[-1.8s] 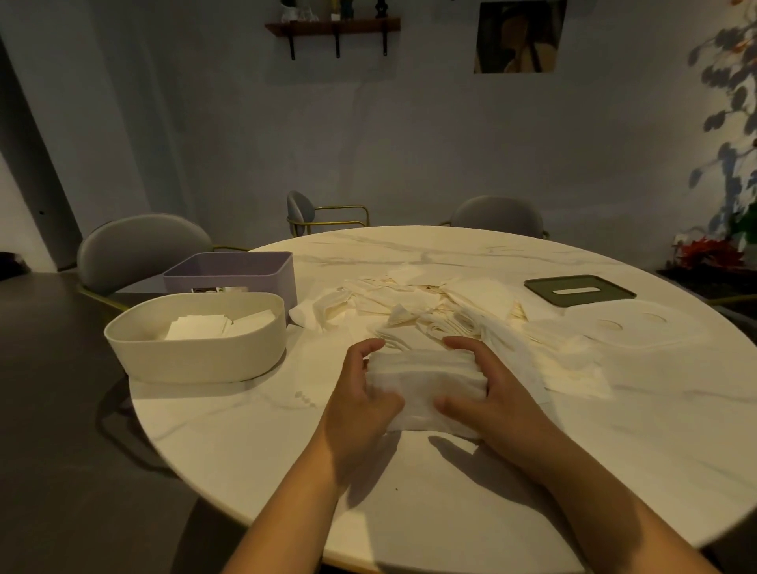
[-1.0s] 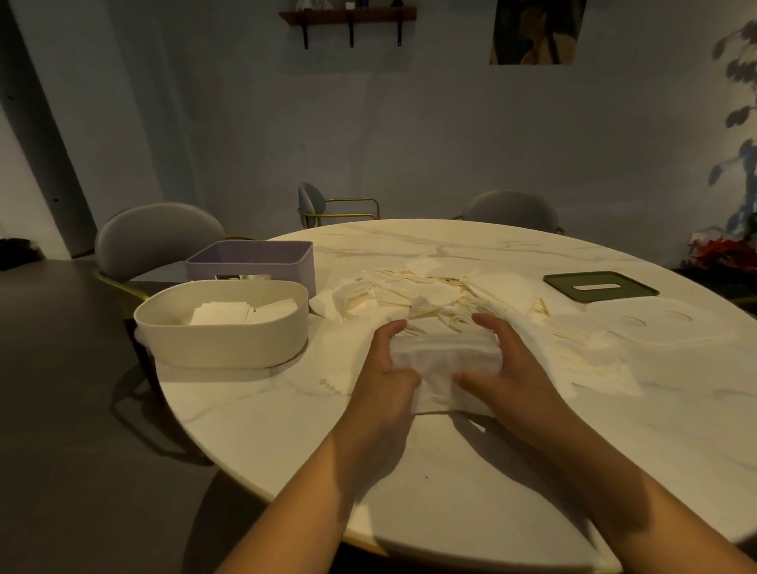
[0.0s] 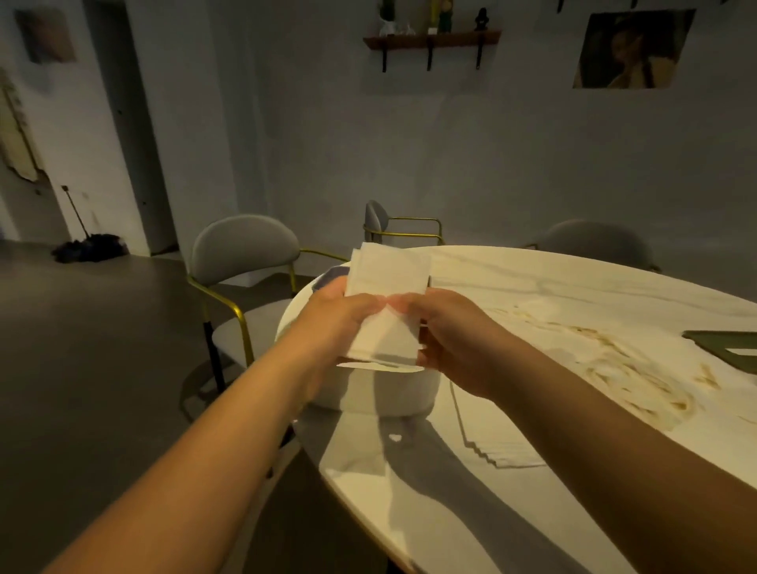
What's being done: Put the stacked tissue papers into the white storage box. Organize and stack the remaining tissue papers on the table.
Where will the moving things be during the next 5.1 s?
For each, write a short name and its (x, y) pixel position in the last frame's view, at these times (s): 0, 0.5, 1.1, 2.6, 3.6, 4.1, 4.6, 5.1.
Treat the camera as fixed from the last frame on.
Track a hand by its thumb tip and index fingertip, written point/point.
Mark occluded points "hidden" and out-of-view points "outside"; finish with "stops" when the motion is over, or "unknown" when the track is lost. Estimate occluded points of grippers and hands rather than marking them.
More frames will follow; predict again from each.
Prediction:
stack of white tissues: (388, 305) (339, 330) (338, 346) (404, 347) stops
stack of white tissues: hidden hidden hidden (585, 356) (611, 344) (612, 335) (625, 324) (644, 339)
left hand: (383, 289)/(376, 274) (314, 306)/(325, 303) (322, 311)/(328, 307) (566, 362)/(567, 344) (603, 343)/(611, 341) (607, 324)/(600, 314) (650, 319)/(635, 318) (604, 323)/(662, 332)
right hand: (384, 301)/(396, 292) (340, 331)/(356, 325) (342, 345)/(359, 341) (629, 381)/(621, 333) (621, 360)/(615, 329) (649, 331)/(650, 332) (640, 346)/(622, 341) (634, 362)/(645, 307)

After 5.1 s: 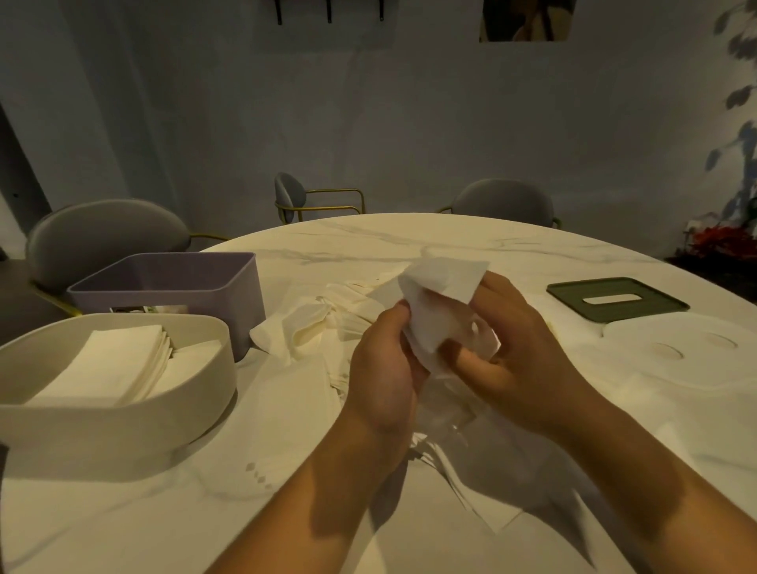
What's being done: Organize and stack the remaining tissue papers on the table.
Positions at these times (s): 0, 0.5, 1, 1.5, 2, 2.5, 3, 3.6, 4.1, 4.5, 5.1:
stack of white tissues: (442, 310) (426, 333) (402, 350) (398, 341) (467, 302) (426, 294) (397, 337) (430, 364) (411, 360) (390, 361) (371, 364)
left hand: (404, 295)/(450, 301) (382, 305)/(413, 295) (382, 307)/(415, 313) (388, 322)/(419, 309) (359, 294)/(398, 303) (376, 289)/(429, 307) (390, 312)/(394, 300) (432, 352)/(458, 327) (408, 321)/(432, 305) (349, 296)/(392, 310) (319, 305)/(385, 311)
right hand: (427, 341)/(433, 271) (501, 273)/(499, 269) (504, 291)/(499, 283) (418, 371)/(386, 327) (493, 284)/(489, 280) (442, 317)/(430, 305) (429, 318)/(413, 322) (466, 293)/(465, 288) (428, 349)/(412, 351) (412, 376)/(401, 380) (491, 333)/(509, 297)

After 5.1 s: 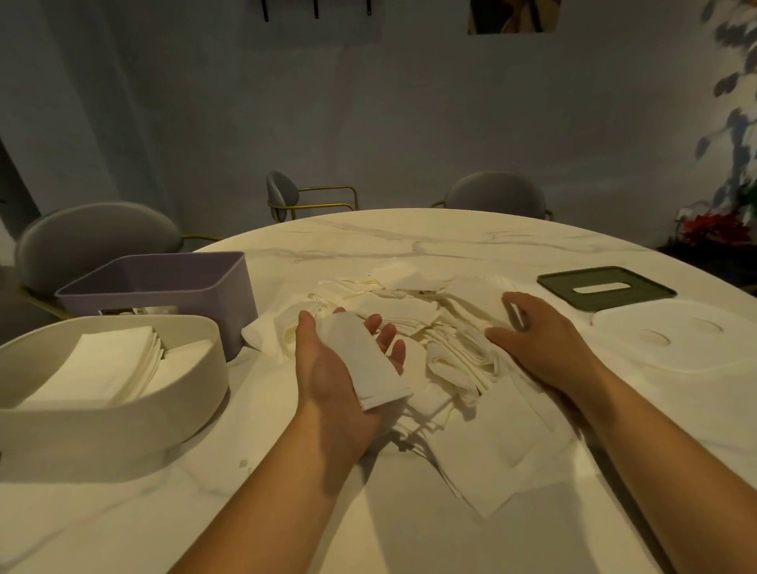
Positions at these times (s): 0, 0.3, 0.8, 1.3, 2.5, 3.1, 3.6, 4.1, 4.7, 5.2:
stack of white tissues: (362, 359) (365, 361) (368, 362) (378, 357) (365, 366) (367, 366) (366, 367) (367, 369) (415, 385) (398, 384)
folded white tissue: (483, 299) (486, 301) (509, 278) (515, 270) hidden hidden hidden hidden hidden hidden
folded white tissues: hidden hidden hidden hidden (471, 326) (527, 282) (506, 317) (515, 322) (475, 271) (413, 324)
left hand: (309, 302)/(375, 306) (320, 301)/(384, 314) (329, 298)/(388, 315) (335, 290)/(384, 302) (345, 297)/(370, 300) (340, 301)/(370, 311) (339, 299)/(373, 310) (340, 298)/(376, 309) (377, 304)/(427, 328) (351, 298)/(391, 307)
right hand: (481, 325)/(499, 289) (496, 323)/(507, 310) (538, 268)/(537, 267) (502, 275)/(511, 260) (479, 322)/(496, 350) (552, 261)/(530, 266) (523, 269)/(500, 281) (523, 289)/(512, 303) (490, 272)/(508, 249) (425, 334)/(412, 319)

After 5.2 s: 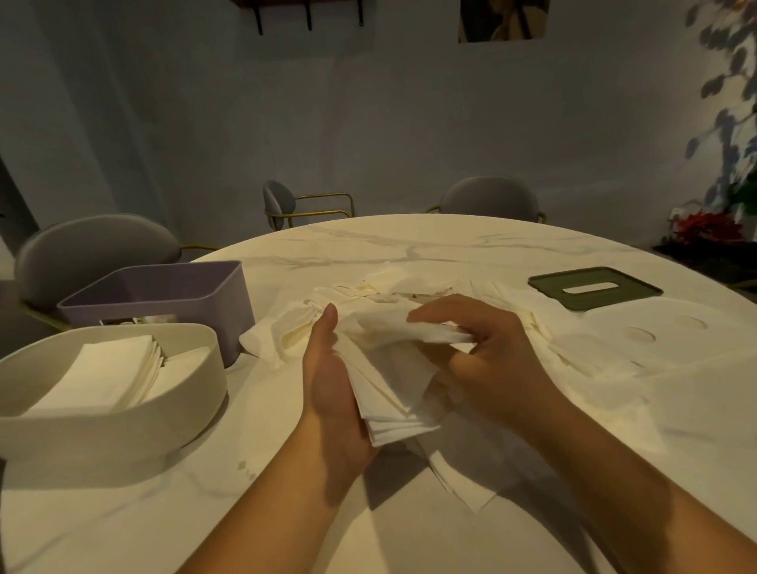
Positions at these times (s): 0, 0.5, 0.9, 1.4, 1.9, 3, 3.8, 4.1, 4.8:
stack of white tissues: (388, 385) (387, 412) (371, 418) (376, 461) (415, 438) (422, 457) (426, 462) (428, 459) (435, 464)
folded white tissues: (402, 327) (389, 347) hidden hidden hidden hidden hidden hidden hidden
left hand: (343, 303)/(380, 310) (336, 319)/(399, 337) (340, 374)/(383, 350) (358, 440)/(381, 421) (405, 484)/(386, 386) (413, 465)/(374, 374) (427, 471)/(396, 383) (399, 472)/(382, 392) (409, 485)/(379, 375)
right hand: (414, 337)/(401, 322) (404, 347)/(387, 330) (416, 384)/(394, 326) (394, 484)/(418, 406) (455, 428)/(459, 367) (463, 399)/(463, 363) (442, 445)/(436, 440) (446, 439)/(485, 352) (446, 432)/(479, 350)

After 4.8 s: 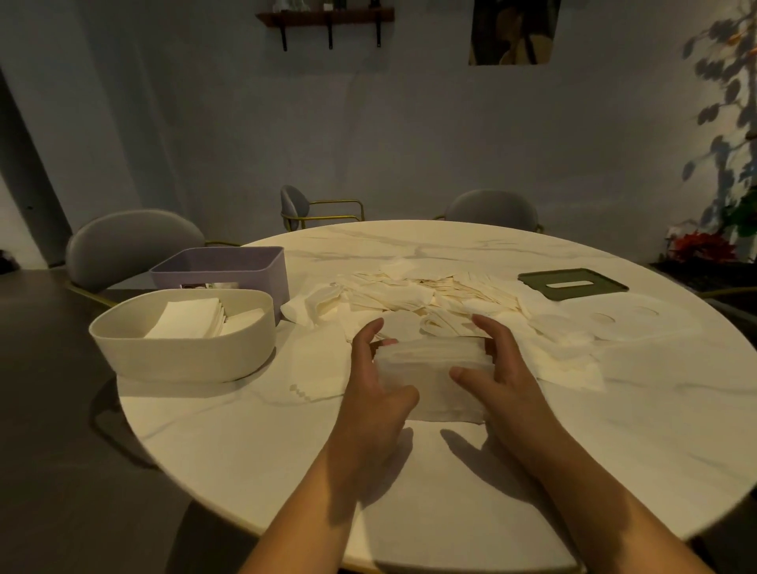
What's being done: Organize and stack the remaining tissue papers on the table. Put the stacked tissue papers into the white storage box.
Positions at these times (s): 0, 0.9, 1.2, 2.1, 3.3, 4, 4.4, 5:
stack of white tissues: (434, 379) (434, 381) (433, 381) (433, 379) (277, 303) (236, 302) (234, 308) (232, 317)
left hand: (416, 394)/(399, 316) (417, 394)/(408, 328) (420, 388)/(399, 322) (415, 390)/(400, 324) (269, 269)/(254, 254) (181, 310)/(180, 289) (179, 309)/(185, 291) (180, 313)/(191, 302)
right hand: (443, 358)/(468, 305) (465, 349)/(459, 333) (467, 350)/(475, 330) (440, 369)/(459, 334) (266, 272)/(279, 265) (220, 309)/(235, 288) (219, 308)/(235, 296) (227, 331)/(241, 329)

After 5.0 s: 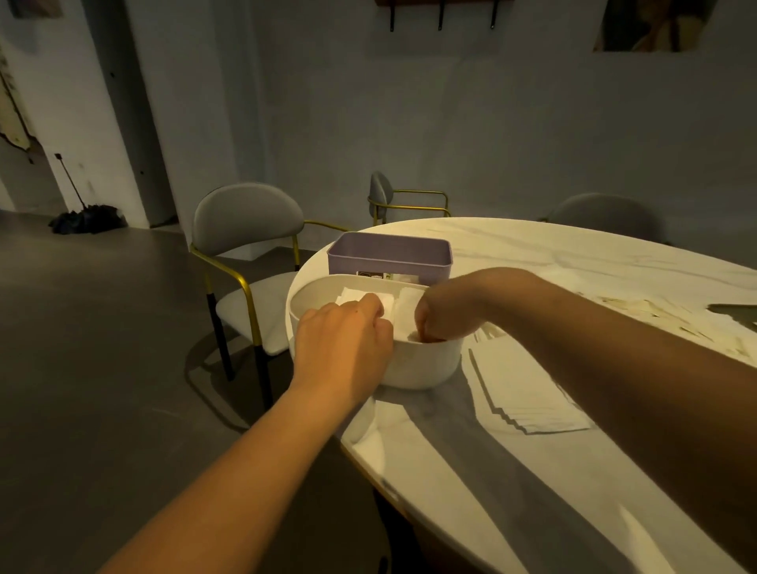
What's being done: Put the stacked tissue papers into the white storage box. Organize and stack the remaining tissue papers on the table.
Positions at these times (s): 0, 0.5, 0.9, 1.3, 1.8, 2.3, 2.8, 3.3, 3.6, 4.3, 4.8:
stack of white tissues: (408, 314) (418, 313) (427, 312) stops
small stack of white tissues: hidden hidden (659, 358) (674, 361) (739, 322) (671, 333) (578, 322) (558, 322) (556, 320) (555, 323) (614, 346)
white tissue sheet: hidden hidden hidden hidden hidden hidden (655, 360) (634, 361) (667, 355) (701, 324) outside
left hand: (380, 306)/(381, 294) (471, 281)/(477, 274) (591, 338)/(598, 313) (589, 334)/(590, 323) (591, 305)/(605, 283) (671, 307)/(693, 325) (559, 293)/(582, 288) (526, 286)/(569, 289) (518, 280)/(555, 280) (528, 283)/(561, 290) (595, 293)/(625, 311)
right hand: (414, 331)/(416, 328) (540, 296)/(525, 297) (660, 362)/(646, 342) (672, 355)/(655, 355) outside/(754, 298) (659, 351)/(662, 335) (668, 357)/(683, 319) (646, 382)/(621, 350) (688, 345)/(677, 348) outside/(738, 331) outside

